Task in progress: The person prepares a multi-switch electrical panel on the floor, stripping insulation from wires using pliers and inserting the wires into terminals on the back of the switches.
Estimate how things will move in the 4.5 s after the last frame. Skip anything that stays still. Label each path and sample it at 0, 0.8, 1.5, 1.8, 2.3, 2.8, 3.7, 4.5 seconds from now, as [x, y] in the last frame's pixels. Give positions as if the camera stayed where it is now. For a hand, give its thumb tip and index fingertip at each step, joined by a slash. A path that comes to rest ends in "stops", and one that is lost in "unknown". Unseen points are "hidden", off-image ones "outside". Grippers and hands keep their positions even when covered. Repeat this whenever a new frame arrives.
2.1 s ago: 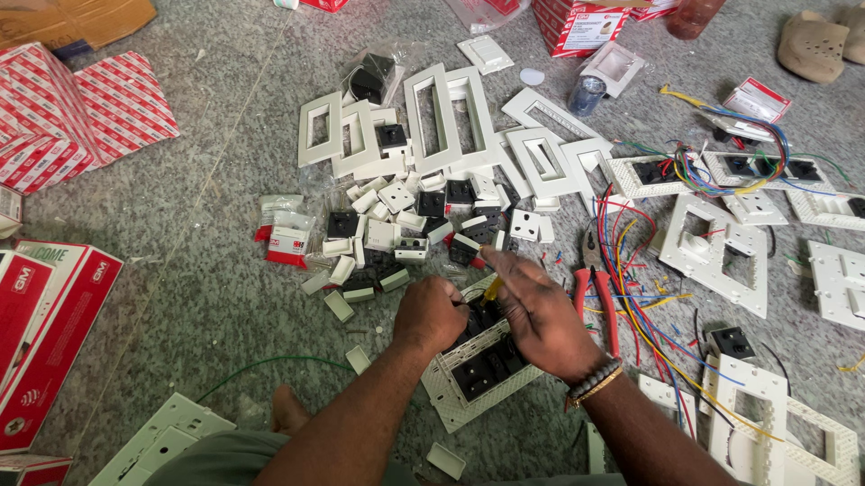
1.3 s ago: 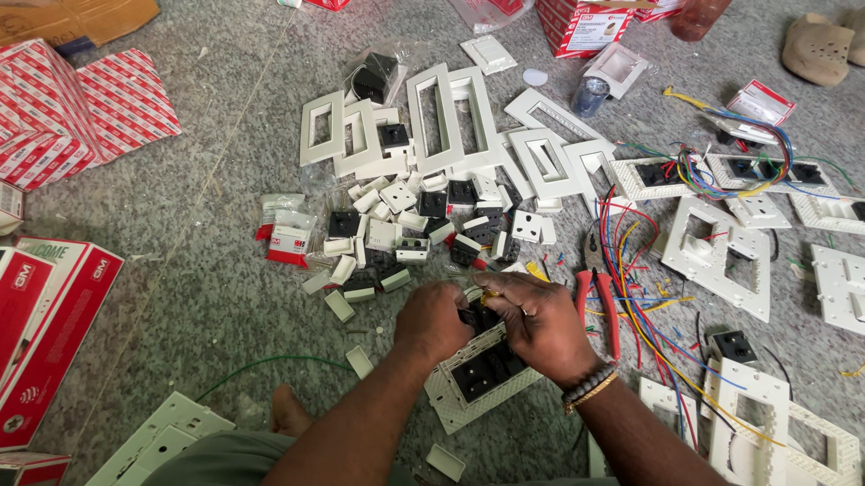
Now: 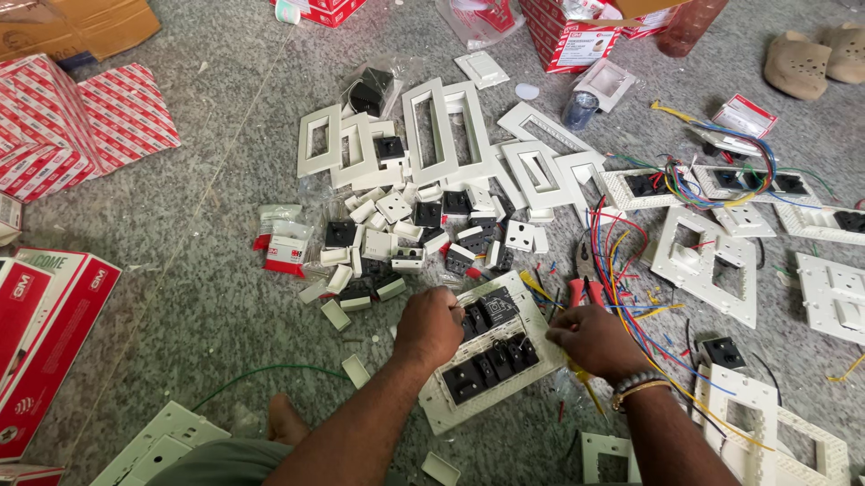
yellow screwdriver: [584, 379] [566, 394] stops
blue wire piece: hidden hidden [496, 299] [473, 327] [456, 335] [449, 332] [447, 332] [489, 342]
left hand: [461, 314]/[451, 317] [426, 248]/[421, 241] [422, 289]/[429, 295] [457, 329]/[457, 334] [441, 340]/[433, 340] [424, 340]/[426, 341] [423, 335]/[424, 334] [467, 348]/[465, 350]
right hand: [551, 335]/[556, 331] [604, 271]/[608, 279] [556, 305]/[551, 305] [499, 331]/[502, 335] [487, 365]/[483, 329] [486, 385]/[484, 326] [487, 376]/[479, 320] [572, 377]/[586, 381]

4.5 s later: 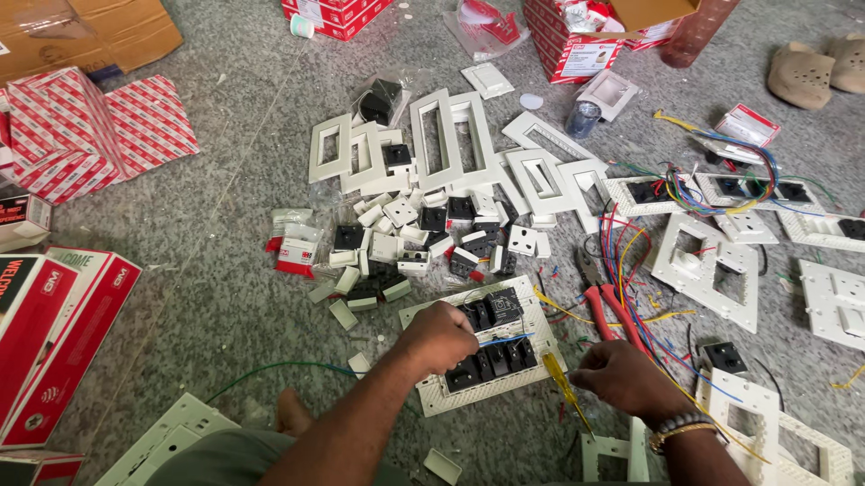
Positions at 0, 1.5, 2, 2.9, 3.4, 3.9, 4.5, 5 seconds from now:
red-handled pliers: [603, 297] [509, 330] [510, 322] [523, 319] [556, 305] [564, 333] [558, 329] [558, 329]
blue wire piece: [492, 342] [471, 260] [488, 277] [478, 284] [464, 272] [488, 281] [520, 317] [512, 313]
left hand: [470, 347]/[469, 349] [457, 267]/[455, 270] [476, 286]/[472, 287] [508, 301]/[468, 297] [500, 287]/[448, 284] [487, 292]/[486, 296] [519, 332]/[503, 331] [502, 320]/[497, 321]
right hand: [573, 378]/[587, 381] [528, 402]/[493, 361] [530, 393]/[492, 348] [534, 387]/[507, 353] [549, 349]/[536, 326] [567, 336]/[576, 314] [563, 300]/[553, 308] [569, 299]/[565, 308]

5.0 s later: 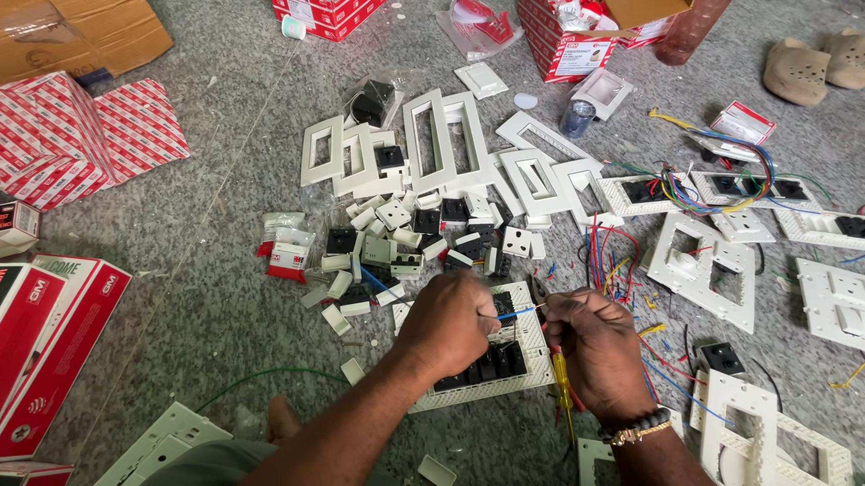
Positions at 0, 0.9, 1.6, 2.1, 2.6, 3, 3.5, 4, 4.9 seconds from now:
blue wire piece: [504, 317] [492, 309] [500, 312] [494, 300] [483, 314] [488, 305] [487, 304] [485, 316] [427, 329]
left hand: [494, 324]/[489, 326] [497, 321]/[485, 306] [490, 324]/[488, 321] [489, 319]/[483, 305] [478, 324]/[480, 312] [477, 310]/[472, 312] [472, 304]/[479, 299] [477, 321]/[471, 315] [411, 333]/[421, 330]
right hand: [562, 303]/[558, 312] [573, 307]/[562, 309] [581, 301]/[560, 305] [563, 304]/[544, 313] [559, 304]/[536, 311] [562, 304]/[544, 316] [566, 316]/[558, 330] [567, 312]/[558, 324] [518, 326]/[515, 337]

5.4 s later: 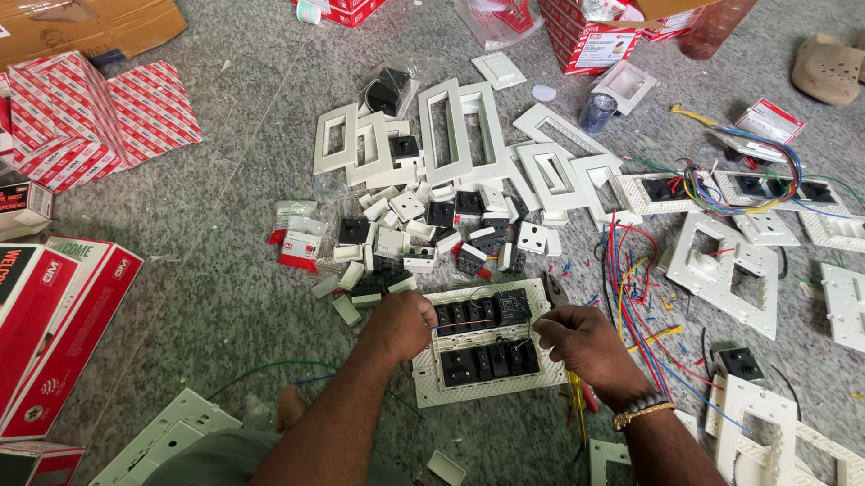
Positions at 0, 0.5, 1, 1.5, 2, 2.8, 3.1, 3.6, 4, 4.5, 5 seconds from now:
red-handled pliers: [564, 317] [564, 317] [573, 336] [571, 335] [532, 341] [528, 338] [539, 338] [556, 316] [563, 311] [569, 302] [583, 316]
blue wire piece: [438, 327] [438, 327] [440, 300] [443, 281] [476, 272] [482, 291] [485, 291] [482, 282] [489, 280] [483, 275] [453, 269]
left hand: [421, 332]/[435, 328] [420, 333]/[434, 329] [440, 308]/[445, 308] [446, 286]/[443, 286] [471, 276]/[470, 277] [490, 294]/[485, 296] [520, 313]/[486, 304] [531, 298]/[476, 294] [533, 302]/[478, 287] [522, 296]/[472, 286] [471, 269]/[457, 281]
right hand: [539, 325]/[536, 334] [552, 331]/[559, 338] [591, 354]/[601, 349] [568, 354]/[577, 347] [548, 396]/[515, 352] [526, 393]/[519, 378] [549, 385]/[523, 357] [548, 378]/[527, 332] [561, 373]/[540, 324] [574, 366]/[554, 321] [588, 347]/[584, 335]

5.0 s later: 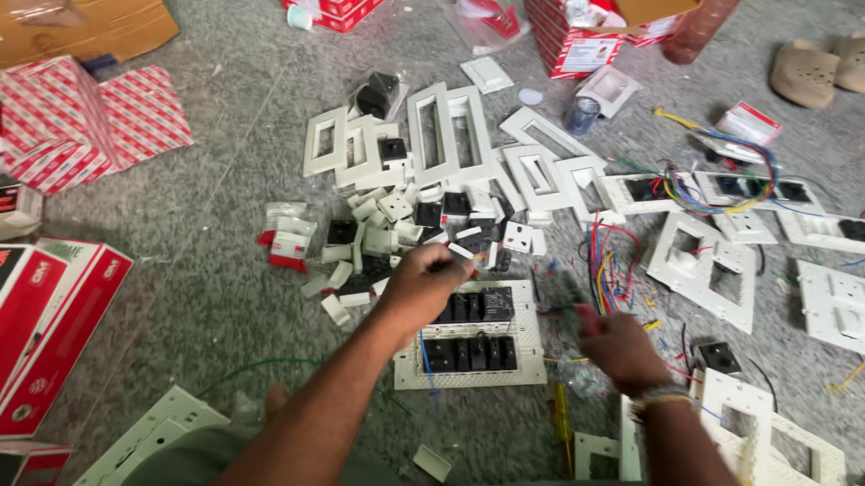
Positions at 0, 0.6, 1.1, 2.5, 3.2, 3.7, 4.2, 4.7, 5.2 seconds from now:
red-handled pliers: [585, 316] [582, 296] stops
blue wire piece: [457, 267] [518, 318] [506, 305] [496, 365] [496, 365] [503, 340] [488, 323] [471, 332] [436, 324]
left hand: [474, 267]/[461, 278] [505, 319]/[506, 335] [505, 317]/[490, 303] [403, 293]/[380, 278] [458, 319]/[433, 317] [499, 360]/[496, 356] [478, 333]/[474, 326] [471, 340]/[461, 338] [428, 327]/[432, 327]
right hand: [591, 347]/[588, 335] [603, 294]/[593, 290] [606, 286]/[608, 299] [555, 309]/[553, 323] [558, 309]/[554, 322] [566, 310]/[559, 310] [561, 307]/[560, 328] [548, 330]/[544, 340] [506, 341]/[506, 331]

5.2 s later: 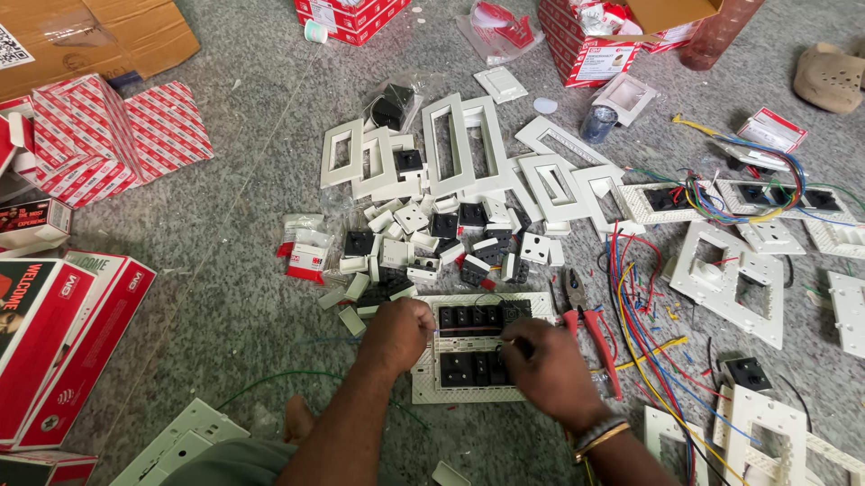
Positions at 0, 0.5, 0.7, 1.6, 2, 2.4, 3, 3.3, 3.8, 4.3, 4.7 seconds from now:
blue wire piece: [437, 331] [438, 327] [438, 325] [447, 315] [453, 314] [484, 334] [441, 327] stops
left hand: [428, 334]/[432, 334] [429, 332]/[437, 325] [429, 331]/[437, 324] [441, 321]/[446, 316] [448, 319]/[452, 315] [466, 337]/[470, 336] [430, 328]/[436, 328] stops
right hand: [507, 347]/[507, 338] [499, 371]/[494, 353] [499, 373]/[494, 352] [527, 331]/[528, 305] [527, 324]/[528, 313] [539, 315]/[543, 316] [552, 354]/[543, 338] [563, 371]/[533, 348] [510, 401]/[491, 323] [509, 399]/[491, 323] [504, 395]/[490, 323]

